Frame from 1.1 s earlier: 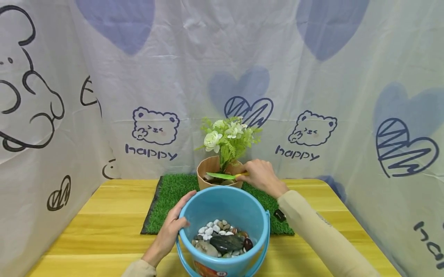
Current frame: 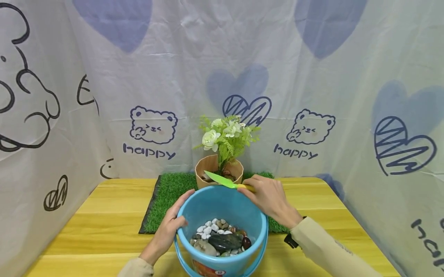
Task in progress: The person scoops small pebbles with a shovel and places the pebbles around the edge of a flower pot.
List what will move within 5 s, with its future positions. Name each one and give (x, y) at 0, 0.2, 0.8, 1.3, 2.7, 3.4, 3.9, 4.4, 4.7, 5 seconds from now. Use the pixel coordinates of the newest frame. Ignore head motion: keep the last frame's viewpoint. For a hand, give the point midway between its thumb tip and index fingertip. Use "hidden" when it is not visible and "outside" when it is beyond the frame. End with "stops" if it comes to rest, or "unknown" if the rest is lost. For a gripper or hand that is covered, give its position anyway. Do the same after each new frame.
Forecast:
green shovel with yellow handle: (228, 183) (228, 183) (225, 187) (224, 194) (232, 215) (238, 235) (239, 239) (236, 228) (238, 229) (236, 224)
large dark stone: (225, 242) (225, 242) (225, 242) (225, 242) (225, 242) (225, 242) (224, 237) (222, 224) (224, 224) (221, 219)
right hand: (238, 185) (238, 186) (236, 189) (237, 193) (244, 209) (249, 221) (249, 226) (248, 218) stops

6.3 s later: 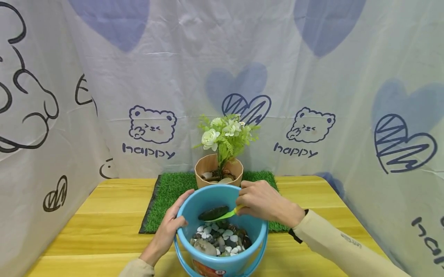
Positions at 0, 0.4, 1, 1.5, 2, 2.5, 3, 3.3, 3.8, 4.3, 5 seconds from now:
green shovel with yellow handle: (228, 215) (225, 211) (226, 208) (224, 205) (224, 204) (225, 200) (231, 194) (235, 185) (236, 174) (230, 175) (233, 168)
large dark stone: (214, 213) (211, 210) (209, 212) (204, 209) (202, 205) (204, 198) (211, 191) (215, 183) (219, 171) (213, 175) (220, 178)
right hand: (235, 209) (233, 204) (235, 201) (235, 198) (235, 196) (236, 193) (242, 189) (245, 183) (244, 172) (237, 170) (242, 165)

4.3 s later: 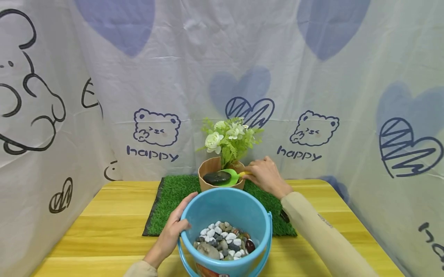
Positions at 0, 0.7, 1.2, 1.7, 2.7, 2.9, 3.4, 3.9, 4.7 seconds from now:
green shovel with yellow handle: (233, 178) (236, 171) (234, 171) (233, 172) (229, 184) (232, 190) (230, 204) (229, 219) (234, 238)
right hand: (240, 173) (246, 167) (245, 168) (245, 171) (244, 186) (246, 191) (246, 203) (248, 213) (247, 225)

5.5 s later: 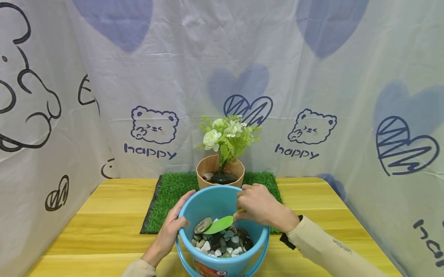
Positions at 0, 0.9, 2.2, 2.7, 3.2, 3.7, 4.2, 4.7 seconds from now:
green shovel with yellow handle: (224, 223) (222, 215) (225, 206) (226, 206) (226, 206) (227, 205) (229, 198) (234, 180)
flat beige stone: (203, 225) (202, 218) (204, 205) (205, 205) (205, 204) (205, 203) (208, 195) (213, 177)
right hand: (236, 214) (233, 208) (237, 200) (239, 201) (239, 201) (239, 201) (241, 194) (246, 179)

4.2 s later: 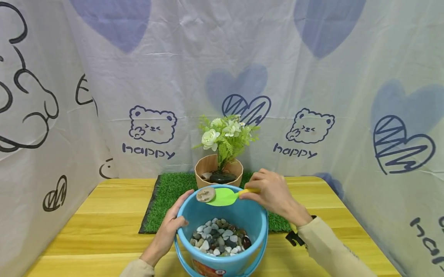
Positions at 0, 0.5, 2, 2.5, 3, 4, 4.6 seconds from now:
green shovel with yellow handle: (228, 197) (232, 180) (223, 170) (223, 168) (223, 171) stops
flat beige stone: (206, 195) (212, 177) (205, 171) stops
right hand: (240, 193) (244, 178) (233, 168) (234, 169) (235, 171) (236, 174) (238, 177)

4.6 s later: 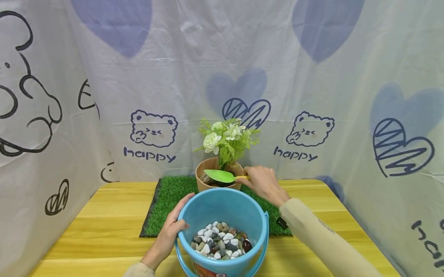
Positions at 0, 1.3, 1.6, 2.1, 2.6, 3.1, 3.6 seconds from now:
green shovel with yellow handle: (225, 177) (252, 184) (259, 193) (268, 205) (270, 213) (273, 223) (273, 222)
right hand: (239, 179) (259, 193) (265, 200) (270, 219) (269, 231) (270, 239) (268, 239)

